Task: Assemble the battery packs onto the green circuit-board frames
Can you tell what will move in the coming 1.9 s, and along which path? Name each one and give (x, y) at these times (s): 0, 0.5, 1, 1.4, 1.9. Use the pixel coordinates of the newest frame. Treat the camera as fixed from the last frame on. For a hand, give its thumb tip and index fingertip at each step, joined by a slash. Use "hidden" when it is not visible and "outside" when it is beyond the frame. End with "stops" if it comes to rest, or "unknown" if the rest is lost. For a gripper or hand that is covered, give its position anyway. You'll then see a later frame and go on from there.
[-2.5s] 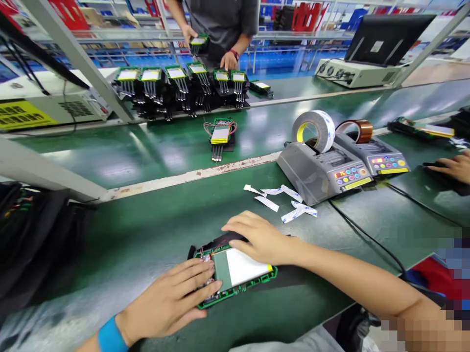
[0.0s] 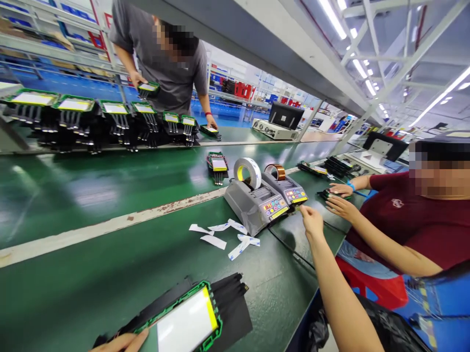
yellow tape piece: (298, 205) (160, 346) (157, 345) (160, 340) (158, 345)
right hand: (305, 203)/(304, 208) (162, 342)/(168, 347) (159, 329)/(160, 315) outside/(157, 332) (161, 351)/(161, 330)

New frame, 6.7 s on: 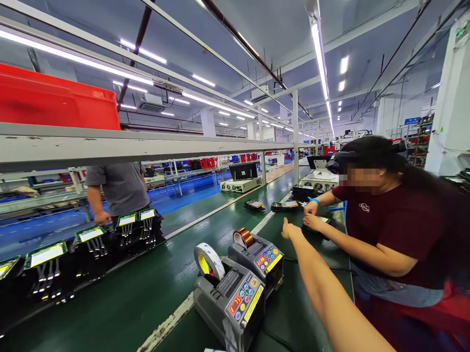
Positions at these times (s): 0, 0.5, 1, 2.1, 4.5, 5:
right hand: (279, 229)/(283, 225) (287, 256)/(291, 255) (285, 256)/(289, 256) (282, 229)/(285, 231) outside outside

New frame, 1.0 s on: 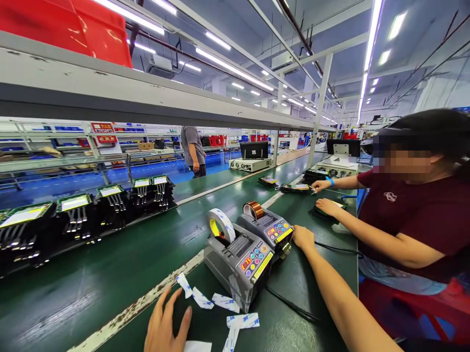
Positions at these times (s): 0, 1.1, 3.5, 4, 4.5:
left hand: (186, 305)/(182, 291) (187, 292)/(190, 282) outside unknown
right hand: (290, 232)/(294, 232) (291, 208)/(293, 210) outside outside outside

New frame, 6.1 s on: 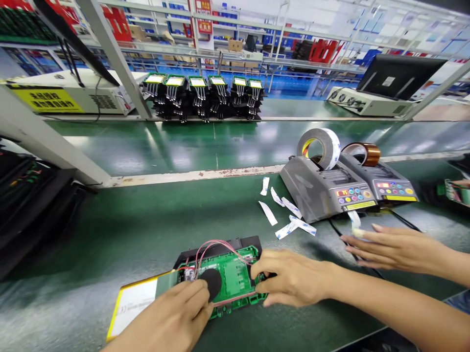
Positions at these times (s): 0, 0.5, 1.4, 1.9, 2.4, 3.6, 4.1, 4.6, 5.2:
green circuit-board frame: (225, 282) (224, 281) (223, 280) (228, 277) (232, 275) (223, 286) (221, 287) (222, 289) (220, 292)
double-sided foam tape strip: (355, 220) (355, 220) (355, 220) (355, 220) (305, 266) (231, 280) (230, 282) (231, 284) (232, 288)
left hand: (200, 310)/(212, 321) (212, 325)/(227, 311) (195, 309)/(233, 307) unknown
right hand: (265, 310)/(259, 296) (264, 308)/(261, 296) (266, 309)/(262, 292) (332, 246)/(338, 233) (326, 263)/(323, 264) (227, 271)/(218, 241) (228, 267)/(230, 270) (223, 271)/(231, 272) (224, 273)/(230, 270)

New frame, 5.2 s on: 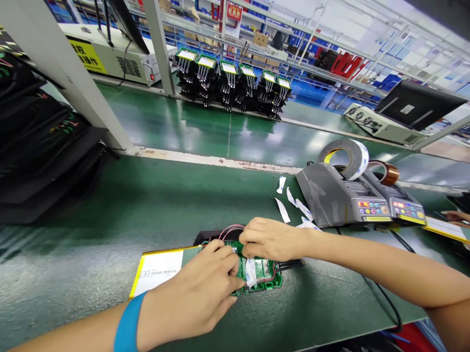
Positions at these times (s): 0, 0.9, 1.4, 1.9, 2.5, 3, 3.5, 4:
green circuit-board frame: (242, 271) (242, 269) (242, 267) (244, 267) (250, 264) (247, 267) (244, 267) (242, 268)
left hand: (238, 295)/(241, 293) (236, 295)/(245, 292) (238, 297)/(248, 292) (237, 294)/(244, 294) (249, 267)/(262, 241) (235, 249)/(242, 247) (235, 253)/(248, 252) (226, 255)/(243, 248)
right hand: (246, 255)/(249, 254) (250, 273)/(251, 275) (255, 277)/(257, 283) (247, 234)/(249, 236) (277, 251)/(271, 221) (270, 253)/(260, 232) (272, 244)/(261, 237) (272, 244)/(263, 239)

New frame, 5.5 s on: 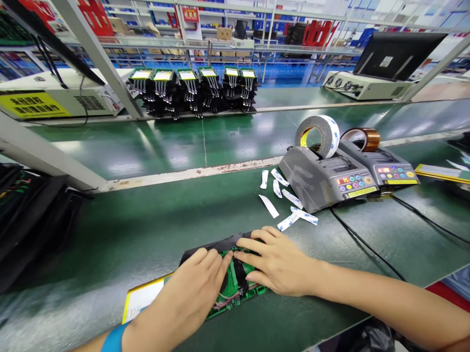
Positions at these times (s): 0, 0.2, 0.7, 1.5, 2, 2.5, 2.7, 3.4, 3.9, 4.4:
green circuit-board frame: (230, 282) (229, 281) (231, 283) (222, 287) (223, 289) (225, 287) (226, 287) (227, 286) (210, 289) (217, 291)
silver battery pack with yellow edge: (147, 298) (147, 298) (147, 298) (146, 312) (148, 311) (142, 316) (140, 316) (161, 304) (188, 288) (217, 277)
left hand: (208, 284)/(224, 264) (207, 282)/(227, 259) (204, 280)/(228, 263) (151, 308)/(152, 265) outside/(146, 283) (122, 332)/(143, 274) (118, 336)/(138, 278) unknown
right hand: (245, 280)/(234, 256) (243, 281)/(235, 256) (243, 286)/(232, 255) (237, 293)/(233, 260) (227, 274)/(224, 254) (193, 263)/(188, 268) (193, 253)/(192, 256) (212, 266)/(210, 263) (217, 317)/(191, 246) (232, 322)/(226, 245)

